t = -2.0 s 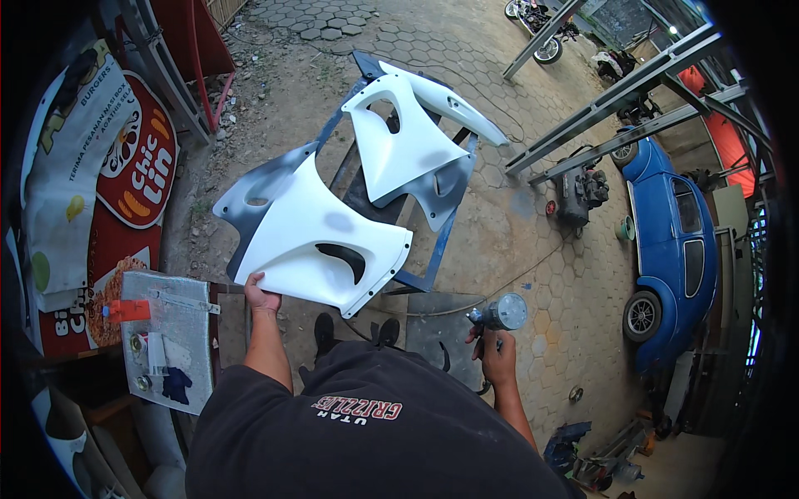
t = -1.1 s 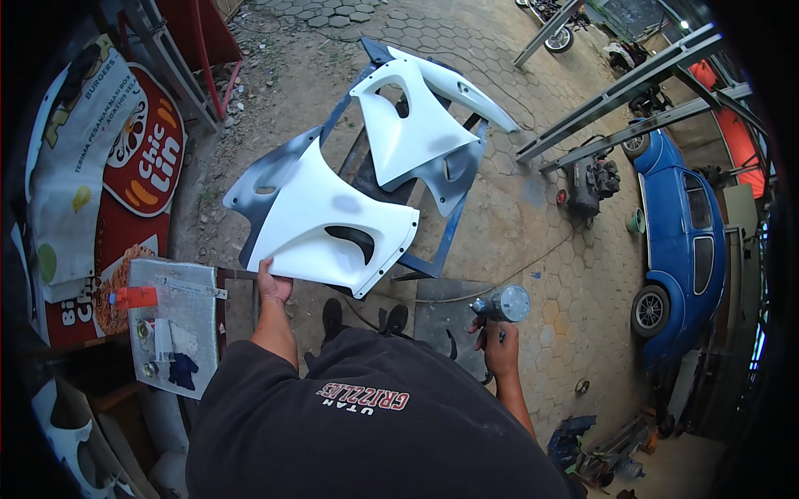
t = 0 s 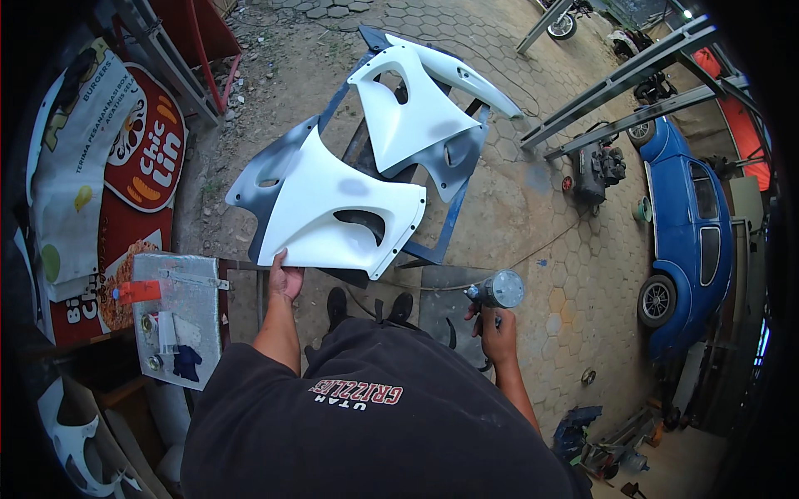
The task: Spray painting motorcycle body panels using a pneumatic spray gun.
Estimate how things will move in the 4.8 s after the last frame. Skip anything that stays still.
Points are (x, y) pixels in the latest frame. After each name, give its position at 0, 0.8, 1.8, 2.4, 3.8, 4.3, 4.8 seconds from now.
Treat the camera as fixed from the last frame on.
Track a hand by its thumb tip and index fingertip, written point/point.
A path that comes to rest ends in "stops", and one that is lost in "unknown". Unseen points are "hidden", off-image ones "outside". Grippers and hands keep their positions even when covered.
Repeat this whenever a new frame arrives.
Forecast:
pneumatic spray gun with metal cup: (492, 299) (494, 298) (487, 287) (496, 260) (396, 343) (352, 373) (353, 372)
round grey paint cup lid: (507, 288) (508, 287) (494, 278) (504, 249) (397, 332) (343, 365) (342, 364)
left hand: (283, 250)/(287, 242) (290, 255)/(294, 247) (295, 300)/(289, 281) (308, 360)/(308, 347) (332, 388)/(329, 381) (347, 433)/(350, 431) (392, 426)/(387, 421)
right hand: (486, 301)/(471, 305) (487, 301)/(474, 304) (485, 293)/(476, 296) (495, 264)/(483, 270) (401, 353)/(400, 354) (360, 384)/(359, 383) (360, 381)/(366, 381)

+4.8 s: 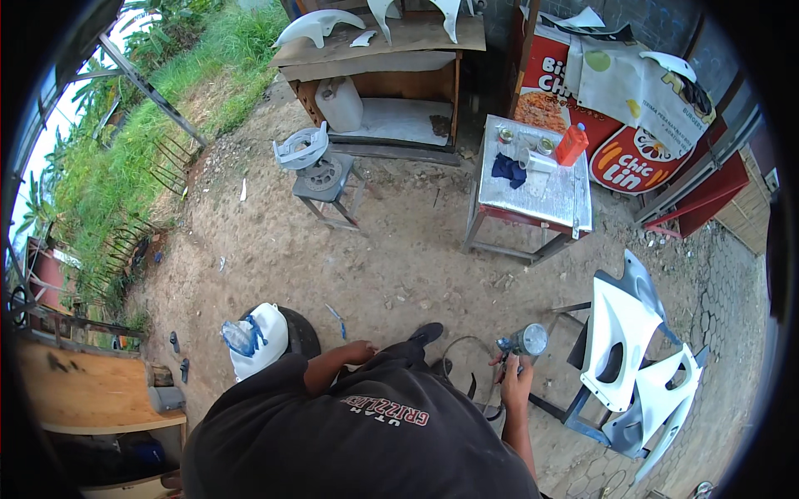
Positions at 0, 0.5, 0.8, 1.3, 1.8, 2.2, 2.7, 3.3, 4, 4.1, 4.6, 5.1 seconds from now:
pneumatic spray gun with metal cup: (522, 347) (496, 356) (520, 374) (526, 332) (401, 280) (341, 290) (371, 286) (434, 310) (437, 296) (433, 296) (429, 292) (432, 300)
round grey paint cup lid: (534, 338) (506, 347) (536, 368) (573, 336) (405, 268) (324, 277) (359, 274) (434, 303) (439, 286) (434, 286) (426, 283) (431, 292)
left hand: (375, 355)/(379, 351) (345, 363)/(349, 356) (367, 347)/(371, 342) (366, 326)/(373, 321) (351, 271)/(369, 231) (333, 303)/(341, 279) (366, 309)/(375, 291) (444, 330)/(454, 319) (438, 309)/(461, 275) (437, 307)/(456, 272) (438, 302)/(428, 266) (417, 312)/(439, 281)
right hand: (513, 352)/(502, 356) (493, 364)/(483, 368) (508, 378)/(494, 383) (517, 336)/(482, 335) (395, 292)/(394, 294) (350, 307)/(366, 275) (366, 310)/(392, 262) (418, 314)/(437, 281) (420, 304)/(434, 278) (417, 305)/(432, 278) (415, 299)/(428, 281) (416, 305)/(434, 286)

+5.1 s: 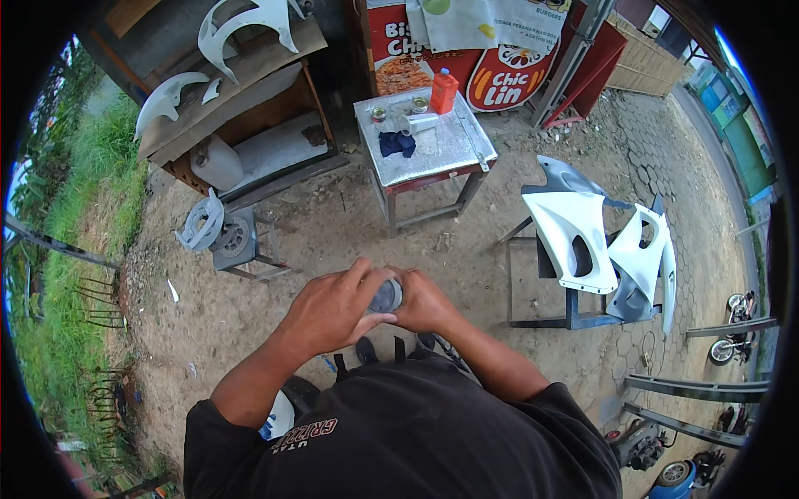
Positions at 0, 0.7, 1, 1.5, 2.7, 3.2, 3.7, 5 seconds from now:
pneumatic spray gun with metal cup: (388, 299) (384, 294) (384, 290) (415, 306) (386, 280) (406, 275) (414, 277) (419, 336)
round grey paint cup lid: (383, 294) (379, 290) (344, 268) (315, 278) (374, 275) (400, 270) (407, 272) (423, 345)
left hand: (382, 318)/(384, 280) (391, 318)/(380, 275) (363, 272)/(335, 271) (303, 275)/(323, 260) (377, 305)/(377, 254) (399, 301)/(405, 248) (430, 304)/(444, 236) (438, 364)/(453, 348)
right hand: (377, 311)/(383, 285) (376, 309)/(381, 281) (379, 305)/(389, 283) (390, 330)/(388, 293) (378, 301)/(396, 272) (393, 293)/(406, 260) (403, 297)/(417, 267) (402, 339)/(422, 307)

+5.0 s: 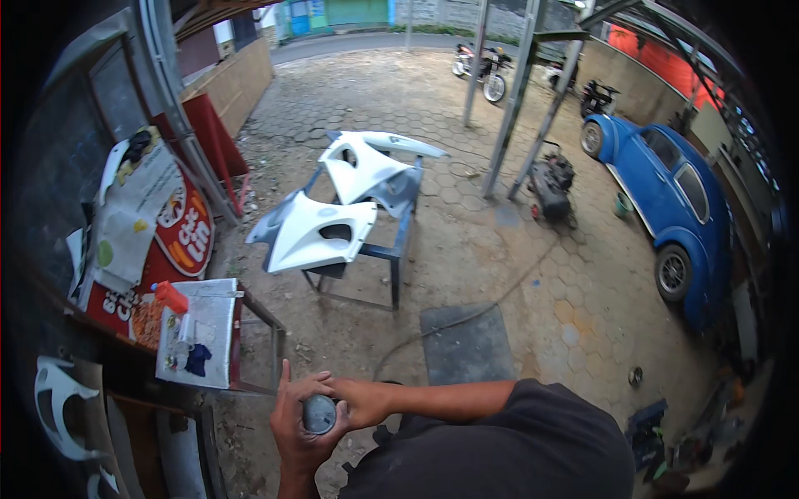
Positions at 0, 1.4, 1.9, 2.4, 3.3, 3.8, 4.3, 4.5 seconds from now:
pneumatic spray gun with metal cup: (322, 413) (398, 343) (448, 336) (450, 316) (416, 336) (372, 334) (392, 306) (391, 319)
round grey paint cup lid: (318, 414) (409, 338) (463, 332) (460, 308) (411, 328) (362, 333) (392, 292) (387, 310)
left hand: (344, 405)/(325, 392) (429, 343)/(432, 324) (474, 346)/(484, 331) (473, 321)/(481, 305) (418, 334)/(414, 293) (366, 388)/(362, 379) outside outside
right hand: (332, 425)/(308, 401) (386, 361)/(377, 340) (431, 350)/(426, 323) (433, 335)/(439, 312) (424, 349)/(422, 349) (384, 338)/(388, 342) (396, 316)/(395, 331) (401, 321)/(403, 333)

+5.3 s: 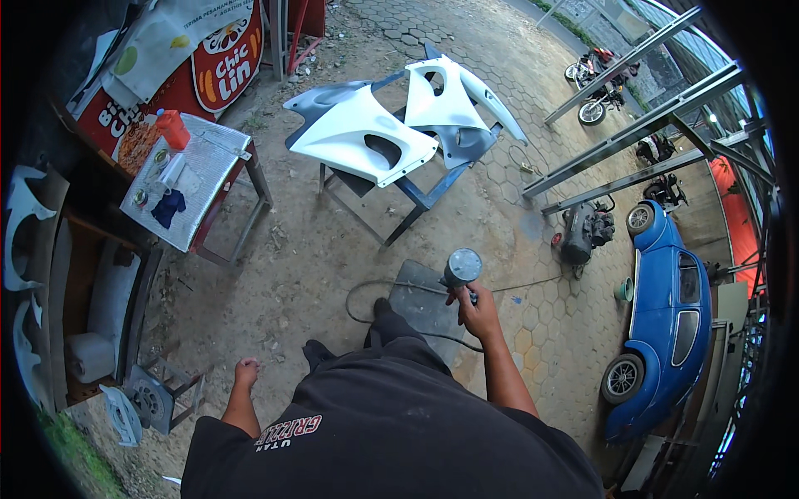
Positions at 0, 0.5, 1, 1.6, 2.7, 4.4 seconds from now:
pneumatic spray gun with metal cup: (461, 276) (478, 202) (445, 122) (440, 123) (425, 126) (412, 116)
round grey paint cup lid: (466, 263) (481, 191) (452, 105) (448, 106) (435, 111) (423, 102)
left hand: (255, 359)/(257, 359) (288, 363)/(288, 363) (325, 354)/(320, 353) (296, 343)/(296, 346) (266, 310)/(266, 312) (270, 307)/(271, 309)
right hand: (457, 285)/(452, 292) (474, 208)/(468, 218) (444, 126)/(434, 149) (434, 125)/(424, 150) (419, 127)/(407, 151) (408, 120)/(395, 144)

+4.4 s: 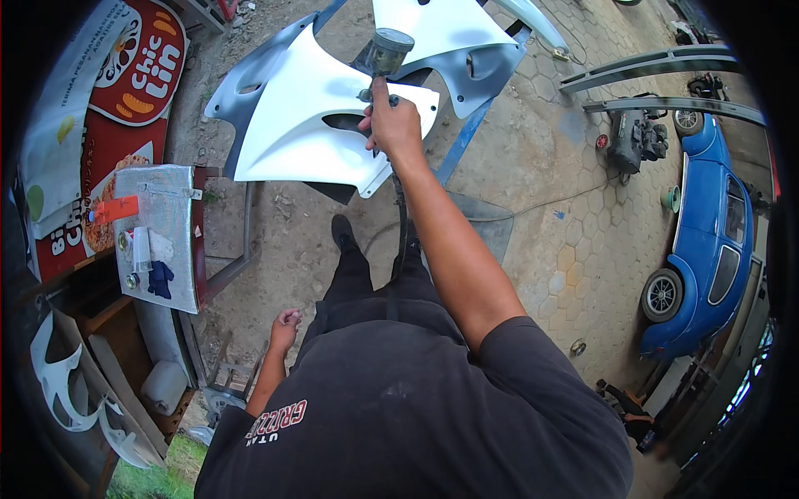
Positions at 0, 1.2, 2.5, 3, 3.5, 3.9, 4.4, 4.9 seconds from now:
pneumatic spray gun with metal cup: (382, 69) (393, 64) (527, 118) (477, 114) (486, 111) (501, 110) (469, 194) (463, 197)
round grey paint cup lid: (393, 39) (400, 35) (538, 102) (481, 96) (491, 93) (508, 94) (465, 186) (457, 190)
left hand: (296, 312)/(297, 310) (296, 311)/(297, 308) (311, 314)/(311, 310) (319, 321)/(319, 317) (323, 326)/(322, 322) (324, 322)/(323, 317) (347, 316)/(344, 312) (367, 318)/(365, 316)
right hand: (375, 80)/(368, 119) (390, 76)/(387, 113) (521, 123)/(504, 141) (478, 128)/(470, 150) (485, 124)/(477, 146) (497, 122)/(486, 139) (466, 206)/(463, 202) (461, 213)/(459, 208)

